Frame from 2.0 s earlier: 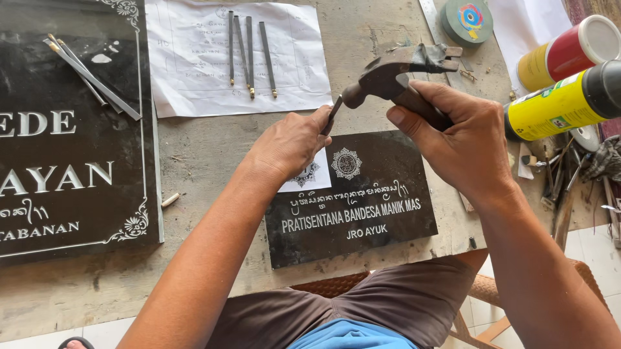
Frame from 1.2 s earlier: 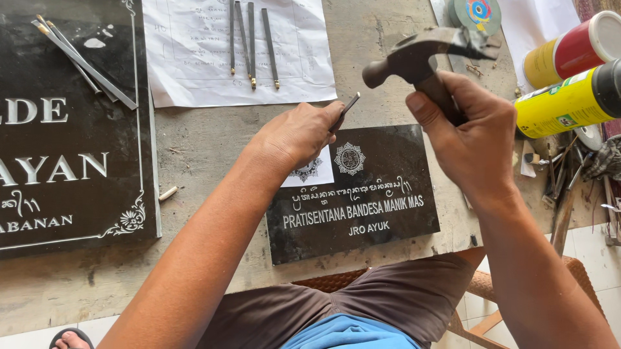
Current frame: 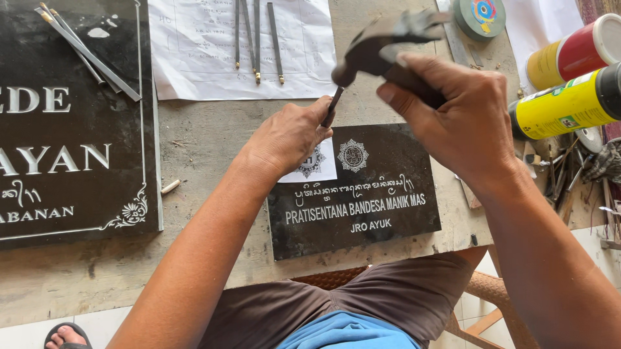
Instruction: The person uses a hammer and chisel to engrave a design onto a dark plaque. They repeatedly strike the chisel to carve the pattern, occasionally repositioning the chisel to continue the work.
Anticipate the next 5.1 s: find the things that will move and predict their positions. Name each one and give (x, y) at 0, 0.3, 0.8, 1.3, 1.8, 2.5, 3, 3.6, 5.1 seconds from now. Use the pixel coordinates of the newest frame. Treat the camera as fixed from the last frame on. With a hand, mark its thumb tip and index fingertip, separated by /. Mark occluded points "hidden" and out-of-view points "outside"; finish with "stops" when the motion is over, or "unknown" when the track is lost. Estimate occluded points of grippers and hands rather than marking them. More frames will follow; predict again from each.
claw hammer with taped head: (398, 70) (407, 74) (422, 95) (432, 87) (407, 82) (374, 98) (381, 100) (384, 69) (374, 119)
thin steel chisel: (330, 111) (330, 110) (335, 121) (340, 114) (328, 117) (315, 126) (316, 124) (316, 117) (300, 135)
left hand: (330, 135)/(324, 119) (331, 132)/(330, 113) (332, 139)/(331, 120) (334, 140)/(337, 118) (327, 142)/(328, 118) (323, 140)/(315, 120) (323, 133)/(318, 110) (326, 132)/(318, 110) (311, 133)/(303, 102)
right hand: (384, 90)/(398, 60) (396, 95)/(405, 68) (407, 117)/(423, 89) (418, 105)/(427, 85) (392, 104)/(406, 70) (360, 117)/(372, 98) (370, 119)/(376, 91) (369, 92)/(381, 52) (363, 137)/(366, 103)

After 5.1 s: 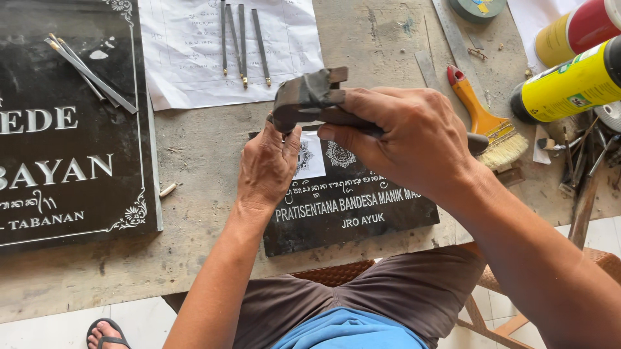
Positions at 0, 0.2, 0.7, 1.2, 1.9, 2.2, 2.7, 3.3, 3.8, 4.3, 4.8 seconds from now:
claw hammer with taped head: (335, 113) (329, 104) (326, 95) (328, 102) (382, 143) (379, 124) (349, 97) (342, 92) (326, 97) (322, 93) (358, 103)
thin steel chisel: (284, 135) (285, 129) (290, 124) (280, 129) (292, 121) (297, 122) (296, 128) (299, 125) (293, 130) (292, 125) (302, 128)
left hand: (296, 132)/(283, 102) (297, 133)/(282, 103) (301, 130)/(291, 112) (291, 125)/(281, 118) (309, 127)/(299, 126) (310, 130)/(303, 133) (308, 135)/(300, 120) (315, 135)/(307, 123) (305, 133)/(297, 119) (304, 131)/(293, 117) (312, 134)/(301, 122)
right hand: (324, 132)/(327, 98) (314, 123)/(319, 93) (313, 109)/(316, 78) (317, 121)/(321, 92) (372, 146)/(370, 145) (371, 135)/(371, 128) (338, 115)/(345, 95) (329, 113)/(333, 73) (315, 119)/(320, 77) (314, 116)/(318, 77) (345, 120)/(353, 100)

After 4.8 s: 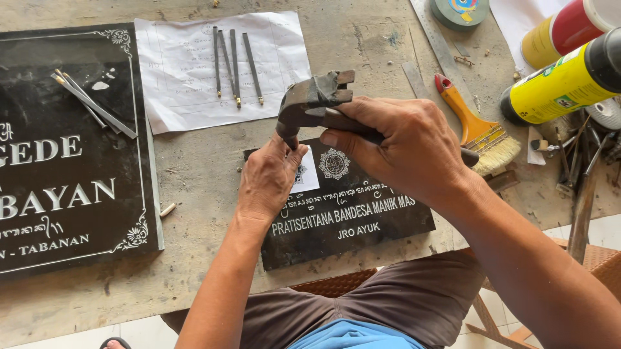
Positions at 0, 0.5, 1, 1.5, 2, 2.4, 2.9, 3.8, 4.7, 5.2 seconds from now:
claw hammer with taped head: (336, 119) (327, 105) (319, 104) (342, 109) (327, 119) (316, 124) (303, 132) (340, 115) (319, 106) (334, 94)
thin steel chisel: (292, 143) (289, 138) (294, 138) (286, 142) (288, 145) (287, 148) (281, 151) (286, 140) (294, 139) (301, 133)
right hand: (325, 136)/(332, 117) (313, 122)/(322, 99) (311, 116)/(313, 82) (331, 124)/(337, 94) (317, 137)/(328, 115) (305, 142)/(307, 104) (294, 150)/(293, 109) (326, 132)/(330, 107) (309, 119)/(312, 84) (327, 109)/(333, 76)

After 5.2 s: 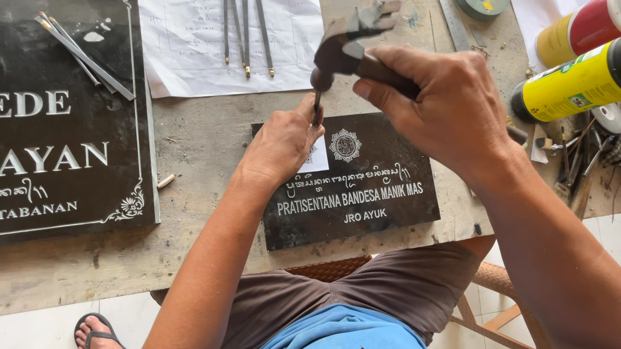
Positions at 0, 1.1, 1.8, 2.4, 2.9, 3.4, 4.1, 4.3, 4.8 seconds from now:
claw hammer with taped head: (369, 66) (372, 61) (349, 82) (340, 98) (362, 81) (367, 69) (344, 118) (339, 113) (332, 100)
thin steel chisel: (316, 111) (309, 114) (302, 119) (301, 123) (300, 119) (305, 118) (290, 138) (290, 137) (289, 131)
left hand: (321, 131)/(315, 119) (318, 132)/(310, 121) (316, 133)/(307, 119) (313, 131)/(303, 119) (316, 131)/(303, 126) (318, 132)/(309, 115) (302, 132)/(295, 124) (301, 134)/(293, 127) (308, 133)/(296, 125)
right hand: (360, 81)/(369, 47) (356, 85)/(367, 42) (337, 101)/(345, 69) (328, 111)/(341, 83) (347, 99)/(361, 76) (354, 95)/(360, 53) (337, 134)/(338, 94) (336, 133)/(332, 90) (319, 126)/(323, 81)

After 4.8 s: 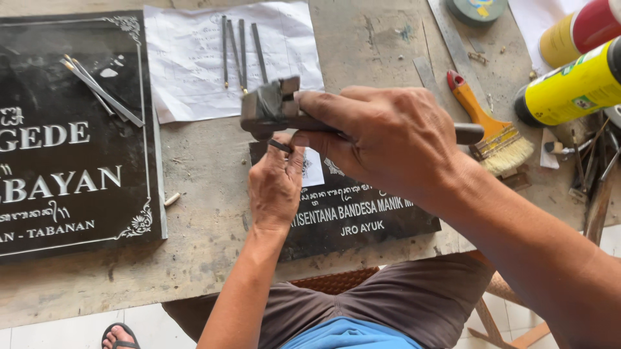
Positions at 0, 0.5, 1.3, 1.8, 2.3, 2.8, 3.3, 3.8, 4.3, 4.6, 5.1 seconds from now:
claw hammer with taped head: (306, 121) (324, 96) (395, 113) (374, 142) (376, 136) (372, 83) (329, 71) (346, 77) (360, 83) (378, 85) (337, 107)
thin steel chisel: (282, 147) (291, 135) (238, 120) (250, 141) (287, 130) (293, 122) (294, 123) (308, 123) (312, 125) (290, 120) (276, 139)
left hand: (300, 148)/(289, 142) (304, 144)/(295, 138) (266, 115)/(264, 122) (264, 131)/(260, 133) (301, 139)/(294, 139) (305, 134)/(296, 136) (306, 132)/(300, 132) (313, 135)/(307, 125) (314, 141)/(310, 125) (306, 133)/(300, 131) (295, 140)/(287, 145)
right hand: (295, 145)/(296, 103) (312, 119)/(315, 84) (382, 120)/(381, 124) (363, 146)/(360, 144) (369, 140)/(369, 151) (356, 100)/(360, 80) (323, 89)/(325, 69) (337, 91)/(341, 77) (351, 93)/(356, 78) (355, 100)/(364, 83) (333, 123)/(336, 108)

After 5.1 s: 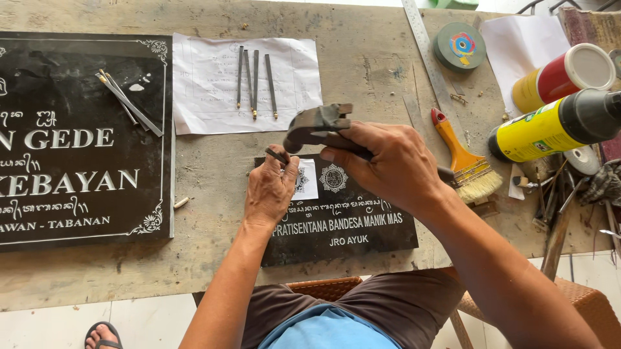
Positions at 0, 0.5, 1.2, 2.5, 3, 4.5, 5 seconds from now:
claw hammer with taped head: (334, 139) (329, 145) (337, 145) (321, 124) (343, 113) (320, 132) (317, 129)
thin steel chisel: (279, 157) (285, 162) (288, 153) (300, 152) (308, 146) (289, 155) (295, 152)
left hand: (296, 159)/(288, 163) (298, 159)/(290, 166) (301, 156)/(293, 151) (309, 161)/(301, 152) (312, 161)/(305, 151) (302, 159)/(294, 147) (306, 159)/(300, 144)
right hand: (330, 151)/(333, 140) (321, 154)/(322, 137) (331, 159)/(333, 149) (316, 137)/(320, 120) (336, 128)/(342, 103) (311, 148)/(324, 135) (310, 140)/(317, 121)

